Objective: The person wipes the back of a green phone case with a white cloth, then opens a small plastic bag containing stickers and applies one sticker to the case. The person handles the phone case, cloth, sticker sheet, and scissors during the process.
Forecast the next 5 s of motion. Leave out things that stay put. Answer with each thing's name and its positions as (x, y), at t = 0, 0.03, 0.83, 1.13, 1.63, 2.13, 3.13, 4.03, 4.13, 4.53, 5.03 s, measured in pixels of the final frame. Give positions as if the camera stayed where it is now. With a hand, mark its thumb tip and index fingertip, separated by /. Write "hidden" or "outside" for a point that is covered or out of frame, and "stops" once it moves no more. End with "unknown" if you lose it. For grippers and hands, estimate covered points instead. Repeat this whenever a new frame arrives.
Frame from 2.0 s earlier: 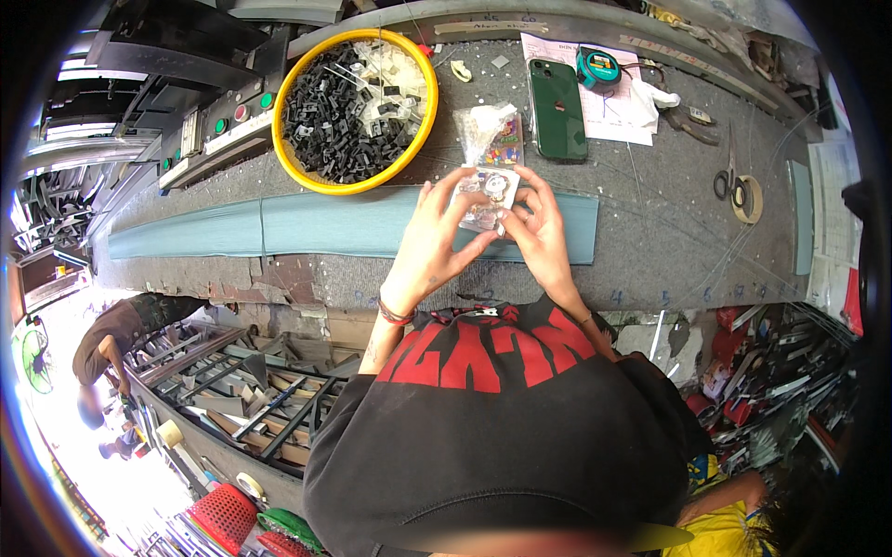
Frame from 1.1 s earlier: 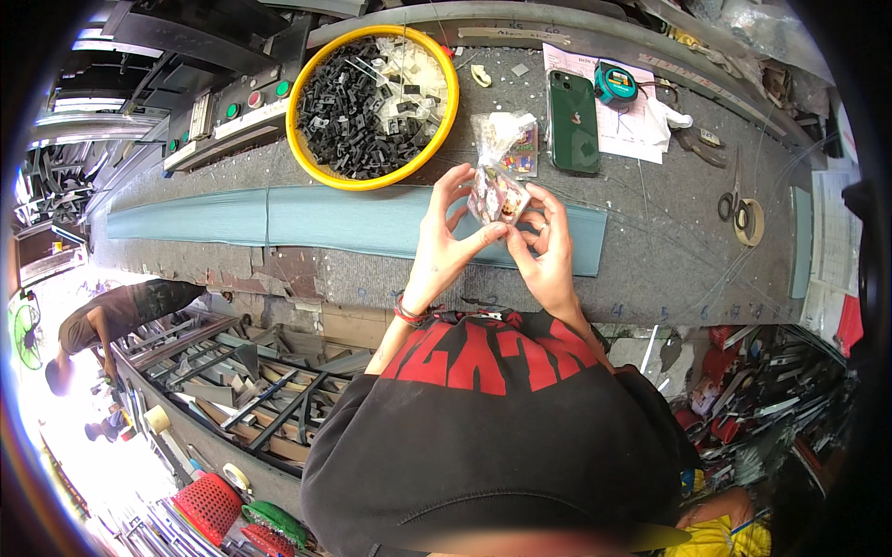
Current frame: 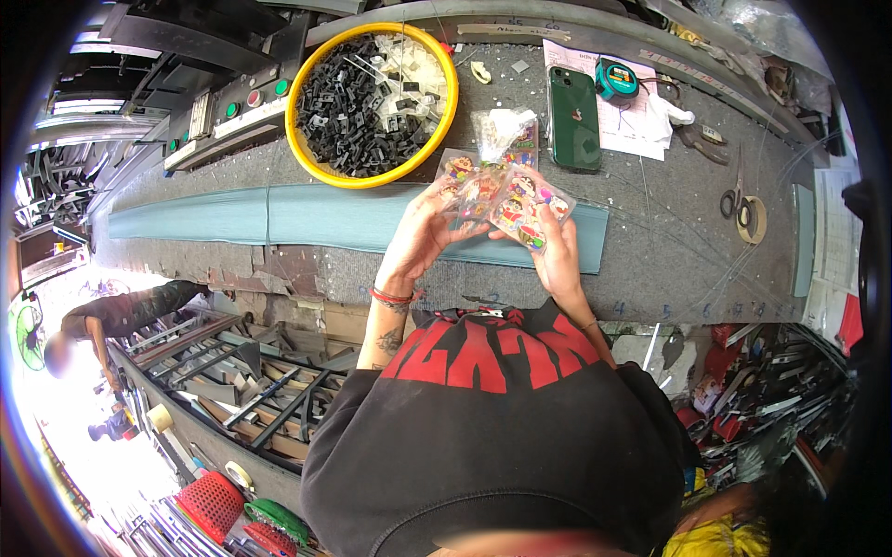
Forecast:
folding cartoon sticker sheet: (502, 201) (502, 201) (511, 213) (515, 217) (532, 243) (543, 247) (560, 195) (528, 194) (529, 196) (524, 199) (524, 218)
left hand: (444, 189)/(469, 173) (447, 191)/(470, 175) (458, 243)/(476, 226) (473, 255)/(495, 221) (468, 268)/(498, 253) (465, 268)/(491, 258) (429, 190)/(466, 173) (476, 188)/(500, 180) (468, 185)/(496, 173) (473, 183)/(495, 170) (483, 188)/(512, 185)
right hand: (545, 203)/(524, 174) (548, 202)/(525, 174) (591, 198)/(563, 163) (582, 215)/(579, 162) (580, 229)/(602, 189) (622, 249)/(633, 199) (634, 191)/(617, 144) (579, 189)/(578, 155) (587, 185)/(576, 162) (591, 193)/(573, 178) (581, 218)/(617, 191)

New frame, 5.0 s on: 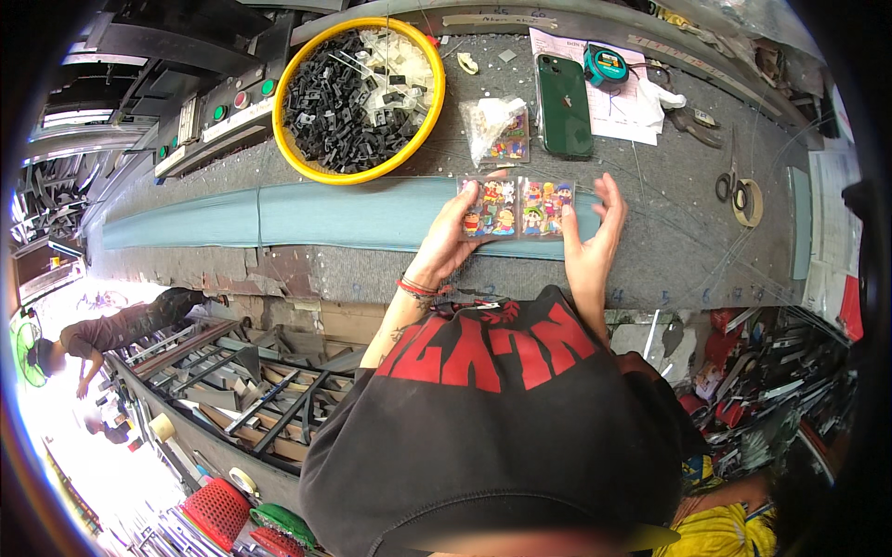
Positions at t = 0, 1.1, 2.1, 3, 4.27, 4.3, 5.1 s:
folding cartoon sticker sheet: (517, 207) (537, 230) (541, 225) (552, 250) (553, 253) stops
left hand: (474, 179)/(503, 175) (500, 214)/(501, 190) (507, 194)/(497, 170) (575, 214)/(566, 203) (561, 216)/(547, 210) stops
right hand: (575, 205)/(610, 177) (526, 199)/(515, 193) (529, 180)/(516, 179) (580, 211)/(576, 205) (572, 216)/(565, 212) stops

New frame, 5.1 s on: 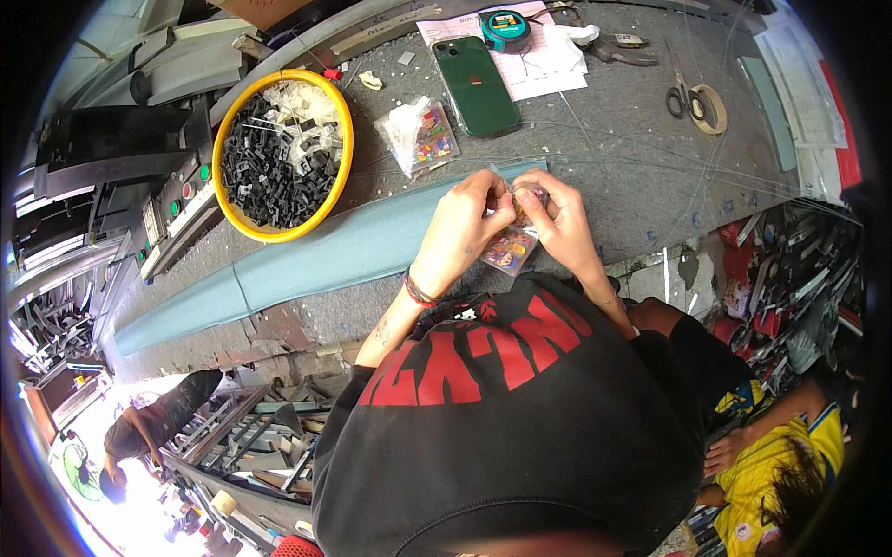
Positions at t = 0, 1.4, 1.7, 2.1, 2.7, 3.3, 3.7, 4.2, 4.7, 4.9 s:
folding cartoon sticker sheet: (514, 237) (512, 247) (511, 250) (512, 255) (505, 254) (505, 262) (505, 263) (503, 259) (500, 242) (494, 246)
left hand: (511, 200)/(496, 197) (508, 206)/(497, 200) (511, 204)/(501, 196) (517, 207)/(504, 197) (511, 213)/(500, 205) (509, 220)/(496, 205) (505, 216)/(493, 205) (501, 217)/(492, 207) (519, 230)/(506, 217) (518, 233)/(506, 224)
right hand: (519, 192)/(514, 190) (516, 198)/(513, 197) (516, 197)/(513, 196) (518, 199)/(513, 194) (520, 203)/(516, 201) (515, 213)/(507, 211) (512, 214)/(504, 211) (515, 211)/(508, 206) (526, 215)/(521, 217) (527, 222)/(519, 224)

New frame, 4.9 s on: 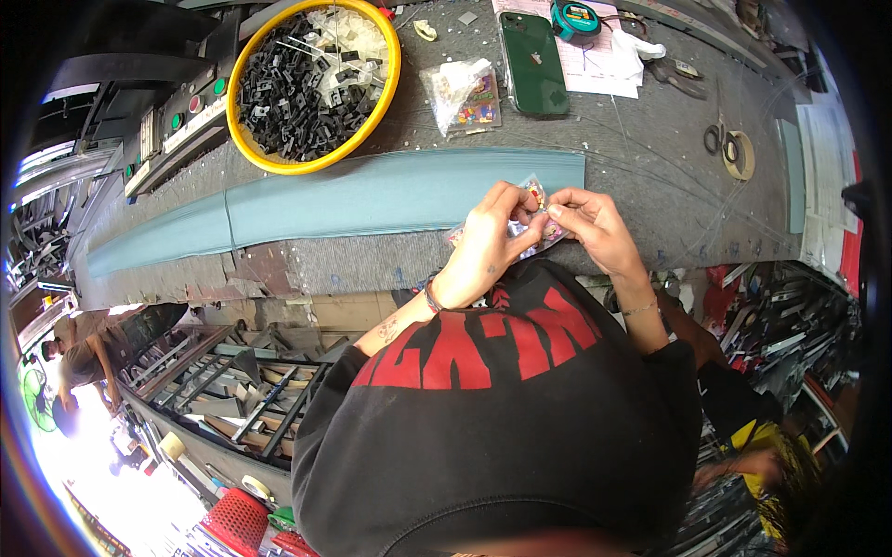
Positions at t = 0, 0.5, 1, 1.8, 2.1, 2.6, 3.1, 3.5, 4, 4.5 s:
folding cartoon sticker sheet: (516, 227) (500, 223) (500, 223) (503, 222) (497, 223) (449, 189) (445, 200) (444, 178) (455, 176) (453, 161)
left hand: (544, 220)/(534, 207) (539, 226)/(529, 210) (538, 225)/(529, 210) (516, 176)/(509, 183) (519, 191)/(510, 191) (499, 221)/(484, 212) (498, 242)/(479, 244) (493, 223)/(481, 231) (508, 217)/(492, 221) (503, 204)/(488, 205)
right hand: (554, 211)/(545, 211) (545, 217)/(538, 213) (544, 215)/(538, 212) (555, 196)/(543, 196) (552, 187)/(542, 193) (520, 212)/(510, 219) (502, 226)/(492, 226) (499, 219)/(492, 219) (512, 209)/(502, 210) (526, 183)/(513, 189)

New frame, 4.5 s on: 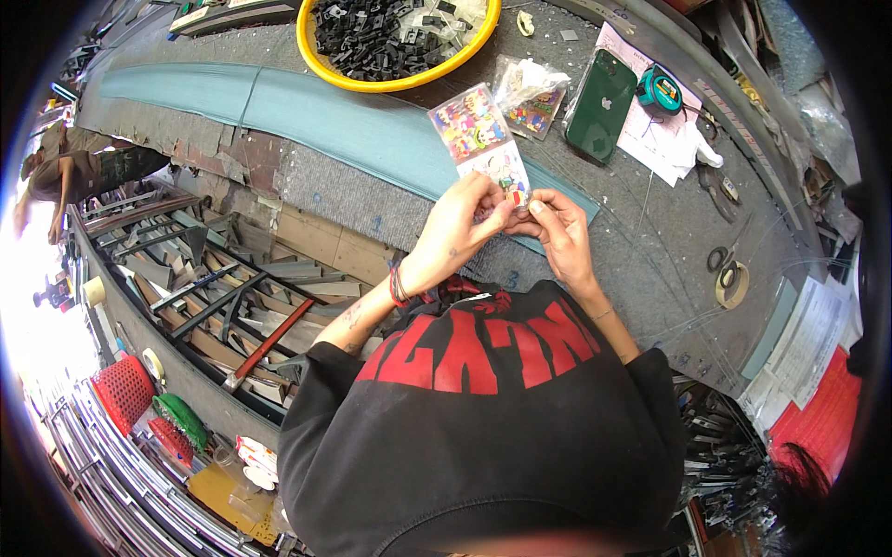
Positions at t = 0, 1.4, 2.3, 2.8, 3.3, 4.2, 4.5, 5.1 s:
folding cartoon sticker sheet: (484, 149) (512, 183) (588, 205) (586, 208) (591, 200) (661, 196) (674, 202) (660, 184)
left hand: (507, 211)/(493, 204) (459, 170)/(468, 142) (512, 209)/(512, 196) (514, 216)/(511, 206) (519, 219)/(515, 208) (566, 191)/(560, 186) (579, 171)/(574, 166) (584, 177)/(580, 165)
right hand: (536, 203)/(522, 202) (498, 217)/(480, 224) (526, 207)/(527, 190) (525, 218)/(528, 203) (531, 220)/(534, 200) (569, 200)/(571, 175) (593, 191)/(604, 183) (588, 182)/(598, 159)

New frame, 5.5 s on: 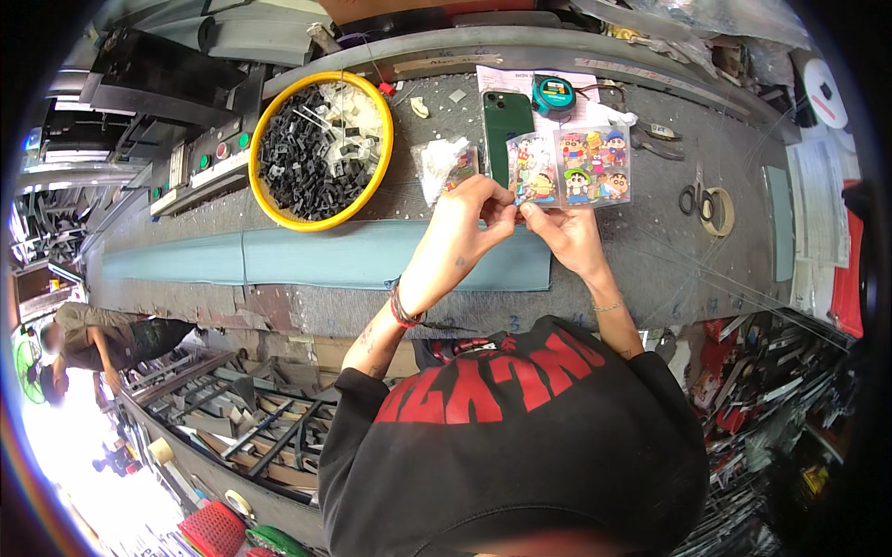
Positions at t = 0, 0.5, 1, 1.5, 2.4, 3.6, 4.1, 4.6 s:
folding cartoon sticker sheet: (563, 167) (557, 175) (562, 176) (558, 183) (563, 170) (639, 162) stops
small cartoon sticker: hidden hidden hidden hidden (491, 199) (496, 194) (516, 190) (507, 129)
left hand: (513, 214)/(504, 205) (509, 221)/(500, 216) (509, 220)/(502, 210) (506, 226)/(500, 217) (494, 204)/(489, 203) (474, 199)/(488, 200) (502, 199)/(511, 206) (517, 183)/(525, 201)
right hand: (528, 212)/(517, 197) (522, 221)/(513, 206) (523, 216)/(515, 196) (521, 224)/(513, 205) (536, 210)/(524, 191) (522, 200)/(512, 176) (526, 181)/(524, 177) (512, 119)/(515, 123)

